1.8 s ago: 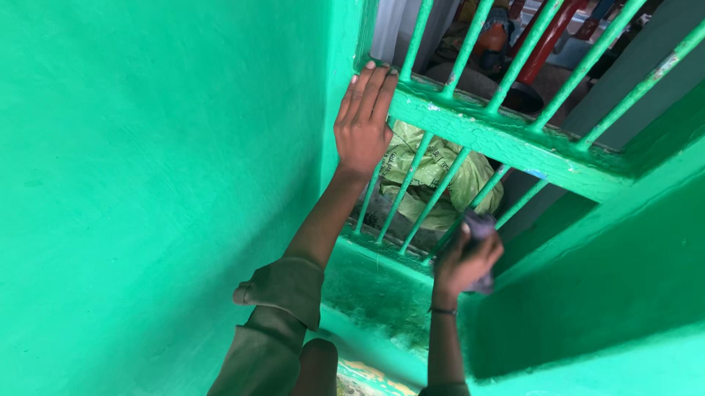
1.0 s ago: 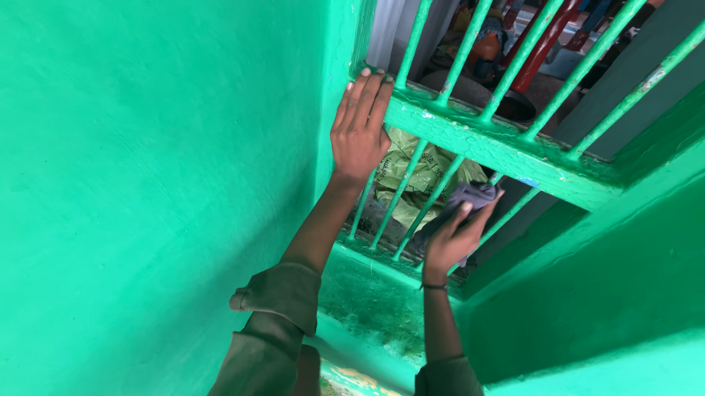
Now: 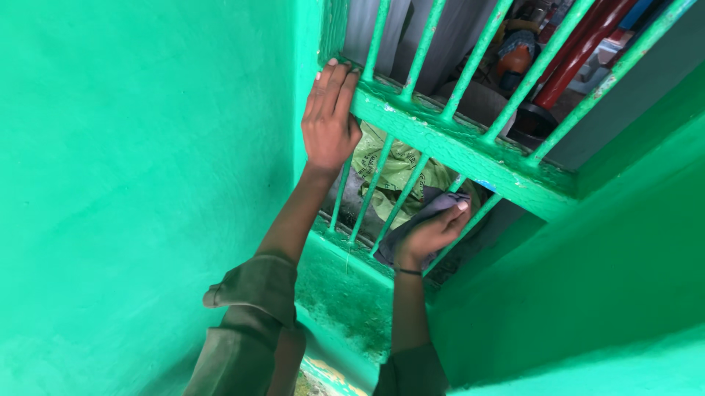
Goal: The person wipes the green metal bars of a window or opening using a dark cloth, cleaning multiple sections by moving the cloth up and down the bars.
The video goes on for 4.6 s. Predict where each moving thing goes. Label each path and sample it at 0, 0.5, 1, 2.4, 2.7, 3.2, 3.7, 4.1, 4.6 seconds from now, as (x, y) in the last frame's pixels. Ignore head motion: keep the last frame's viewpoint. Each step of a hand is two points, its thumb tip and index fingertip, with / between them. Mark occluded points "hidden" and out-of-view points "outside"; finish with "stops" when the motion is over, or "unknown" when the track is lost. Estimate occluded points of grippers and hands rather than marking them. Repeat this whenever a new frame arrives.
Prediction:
dark purple cloth: (430, 213) (427, 215) (446, 192) (425, 194) (429, 196) (403, 231) (394, 258) (438, 254) (462, 212)
right hand: (463, 207)/(466, 193) (429, 215)/(458, 207) (440, 188)/(460, 188) (448, 172)/(470, 171) (447, 176)/(477, 172) (414, 219)/(426, 224) (402, 251)/(413, 246) (439, 243)/(457, 239) (491, 193)/(510, 186)

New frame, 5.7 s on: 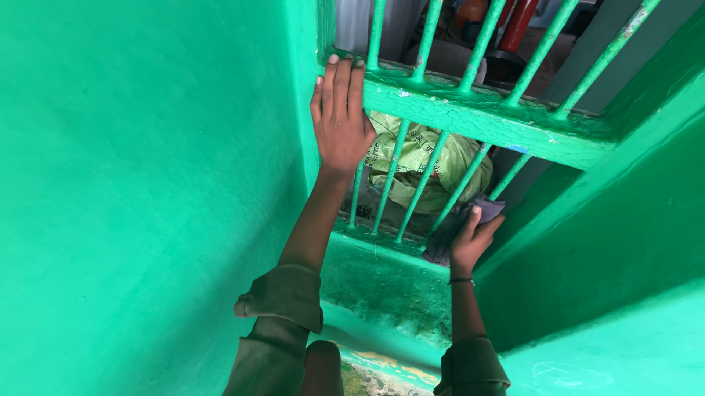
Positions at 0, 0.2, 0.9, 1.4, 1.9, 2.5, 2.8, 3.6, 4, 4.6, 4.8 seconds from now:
dark purple cloth: (460, 224) (450, 237) (457, 227) (447, 194) (443, 195) (440, 185) (421, 221) (439, 225) (402, 190) (416, 161) (415, 167)
right hand: (477, 209)/(497, 206) (460, 226)/(480, 225) (466, 210)/(487, 210) (452, 188)/(480, 177) (451, 172)/(467, 177) (448, 166)/(463, 170) (427, 206)/(441, 206) (437, 224)/(452, 219) (415, 174)/(425, 166) (427, 132)/(455, 125) (425, 142)/(442, 135)

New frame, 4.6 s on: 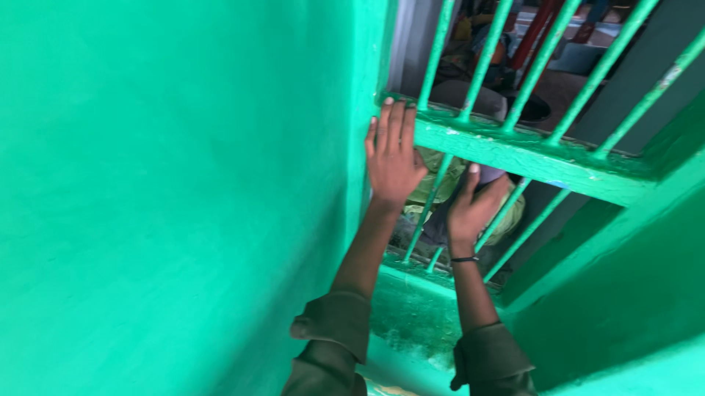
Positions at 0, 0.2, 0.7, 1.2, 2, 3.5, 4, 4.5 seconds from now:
dark purple cloth: (460, 192) (459, 198) (450, 215) (431, 250) (456, 208) (429, 235) (420, 206) (429, 187)
left hand: (408, 150)/(410, 106) (406, 146)/(410, 105) (407, 140)/(407, 102) (403, 141)/(400, 104) (402, 154)/(407, 107) (397, 131)/(414, 99) (398, 148)/(414, 110) (409, 151)/(418, 108)
right hand: (474, 166)/(500, 160) (471, 175)/(486, 169) (455, 203)/(464, 198) (431, 244)/(441, 238) (465, 180)/(478, 168) (441, 202)/(453, 205) (437, 183)/(445, 176) (442, 158)/(459, 150)

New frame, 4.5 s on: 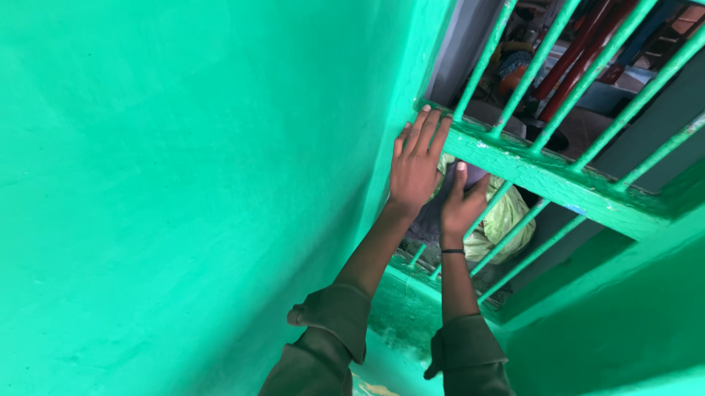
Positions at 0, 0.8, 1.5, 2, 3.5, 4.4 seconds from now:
dark purple cloth: (446, 192) (447, 190) (445, 192) (429, 217) (426, 204) (425, 193)
left hand: (432, 155)/(448, 115) (425, 153)/(443, 111) (428, 152)/(445, 111) (421, 143)/(441, 113) (424, 155)/(453, 114) (434, 157)/(452, 113)
right hand: (462, 166)/(479, 161) (462, 171)/(477, 154) (461, 177)/(472, 158) (442, 204)/(446, 194) (439, 184)/(459, 185) (440, 153)/(451, 140)

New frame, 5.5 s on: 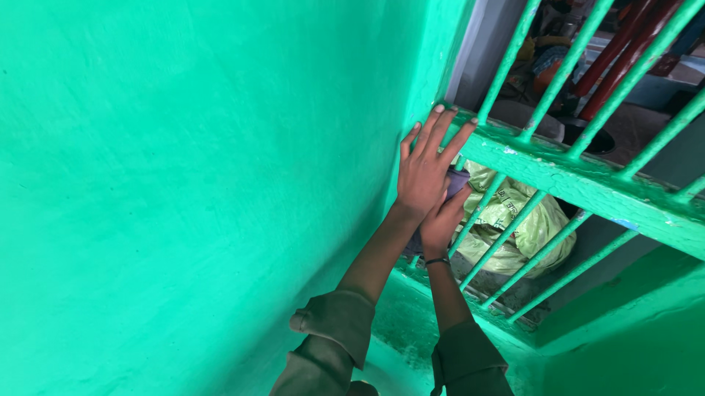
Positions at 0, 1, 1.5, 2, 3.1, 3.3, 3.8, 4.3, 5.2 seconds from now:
dark purple cloth: (452, 187) (413, 250) (414, 260) (442, 210) (415, 245) (411, 257) (428, 279) (446, 246) (462, 226)
left hand: (440, 167)/(474, 121) (434, 163)/(470, 126) (432, 165)/(471, 125) (444, 162)/(472, 125) (433, 166)/(469, 124) (435, 163)/(470, 123) (434, 173)/(465, 127) (438, 175)/(472, 124) (445, 188)/(473, 133)
right hand: (442, 187)/(460, 176) (417, 237)/(426, 233) (416, 248)/(425, 245) (456, 168)/(468, 152) (419, 233)/(428, 227) (411, 248)/(427, 243) (443, 274)/(448, 266) (461, 225)/(473, 223) (485, 192)/(500, 184)

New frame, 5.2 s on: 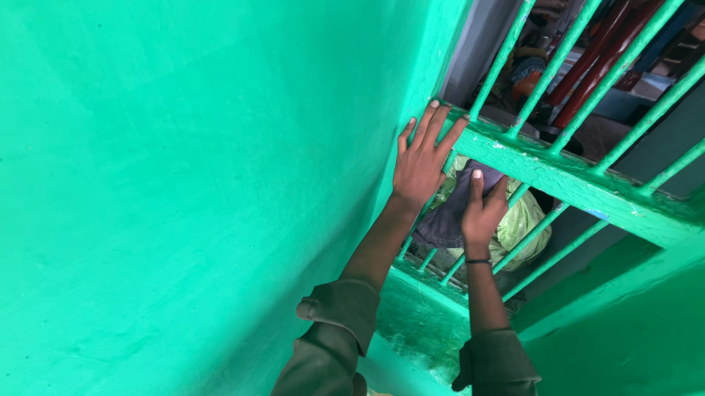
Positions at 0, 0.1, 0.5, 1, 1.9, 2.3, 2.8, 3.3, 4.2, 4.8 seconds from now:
dark purple cloth: (454, 207) (452, 207) (442, 217) (430, 233) (452, 207) (449, 204) (449, 205) (444, 222) (440, 180) (445, 175)
left hand: (438, 170)/(467, 116) (438, 168)/(466, 114) (436, 160)/(461, 112) (436, 152)/(458, 107) (442, 147)/(455, 114) (405, 276)/(407, 246) (453, 150)/(455, 114) (457, 136)/(459, 116) (451, 123)/(456, 103) (451, 122)/(455, 103)
right hand: (476, 174)/(489, 167) (476, 176)/(493, 165) (459, 193)/(463, 189) (444, 214)/(450, 214) (469, 180)/(486, 170) (471, 176)/(486, 171) (466, 179)/(476, 180) (458, 199)/(467, 197) (439, 169)/(455, 168) (439, 168)/(453, 170)

